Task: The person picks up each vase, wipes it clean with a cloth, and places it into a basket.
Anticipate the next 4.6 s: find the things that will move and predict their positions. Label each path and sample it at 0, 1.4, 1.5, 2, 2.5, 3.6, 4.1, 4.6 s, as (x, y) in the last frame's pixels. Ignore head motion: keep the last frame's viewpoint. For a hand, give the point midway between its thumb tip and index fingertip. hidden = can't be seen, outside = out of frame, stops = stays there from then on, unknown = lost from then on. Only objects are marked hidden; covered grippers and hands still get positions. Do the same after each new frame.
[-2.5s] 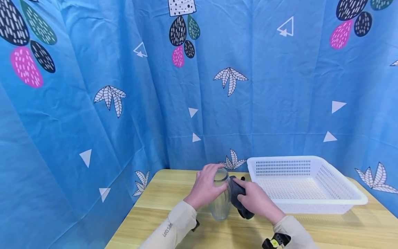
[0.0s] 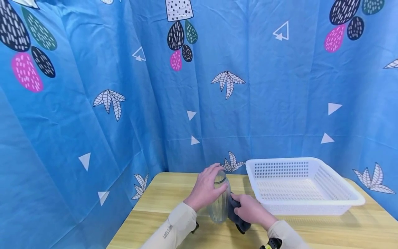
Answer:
dark gray and pink cloth: (238, 213) (238, 210) (237, 214) (239, 211) (237, 192) (237, 203) (234, 188) (236, 213)
right hand: (230, 202) (230, 199) (230, 203) (230, 201) (230, 184) (231, 194) (229, 180) (230, 204)

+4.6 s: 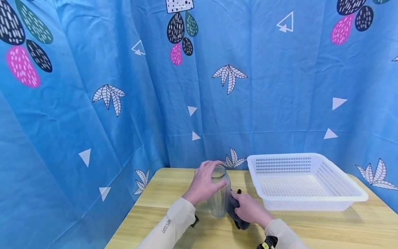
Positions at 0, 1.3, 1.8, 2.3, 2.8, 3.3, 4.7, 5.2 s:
dark gray and pink cloth: (237, 210) (237, 194) (237, 208) (237, 194) (236, 190) (235, 209) (236, 199) (236, 209)
right hand: (231, 200) (230, 185) (230, 200) (231, 185) (229, 182) (230, 200) (230, 191) (229, 202)

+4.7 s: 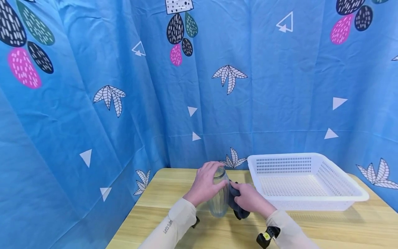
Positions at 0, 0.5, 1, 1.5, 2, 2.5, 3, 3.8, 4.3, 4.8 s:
dark gray and pink cloth: (237, 200) (236, 210) (237, 194) (236, 192) (236, 210) (236, 204) (234, 186) (235, 209) (236, 196) (234, 189)
right hand: (230, 191) (230, 203) (230, 185) (230, 184) (229, 201) (231, 193) (230, 174) (230, 201) (232, 187) (229, 182)

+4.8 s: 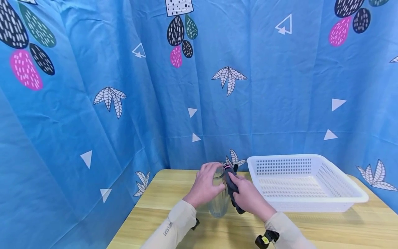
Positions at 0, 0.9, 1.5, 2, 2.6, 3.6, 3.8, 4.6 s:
dark gray and pink cloth: (234, 190) (236, 207) (235, 192) (235, 210) (236, 199) (235, 210) (235, 210) (233, 188)
right hand: (229, 183) (231, 198) (229, 184) (230, 203) (231, 191) (229, 203) (229, 201) (228, 181)

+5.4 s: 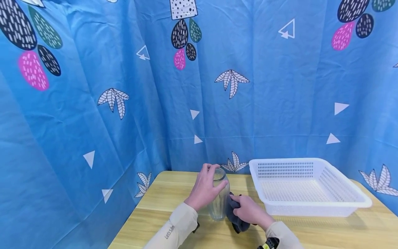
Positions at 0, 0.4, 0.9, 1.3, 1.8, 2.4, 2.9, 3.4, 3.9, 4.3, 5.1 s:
dark gray and pink cloth: (236, 213) (237, 201) (236, 194) (236, 212) (237, 211) (236, 194) (238, 212) (238, 215) (239, 196) (239, 201) (239, 209)
right hand: (230, 205) (231, 192) (230, 186) (230, 203) (231, 202) (230, 185) (231, 201) (232, 206) (233, 187) (232, 193) (232, 199)

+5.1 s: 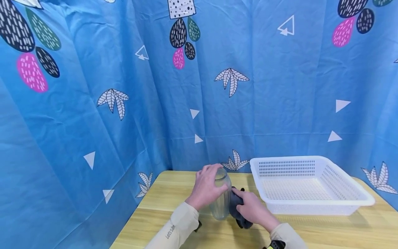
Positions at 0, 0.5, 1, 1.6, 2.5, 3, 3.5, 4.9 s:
dark gray and pink cloth: (239, 208) (236, 189) (238, 213) (237, 194) (238, 213) (238, 205) (235, 189) (245, 214)
right hand: (232, 198) (231, 181) (231, 203) (232, 185) (231, 205) (231, 195) (230, 181) (249, 188)

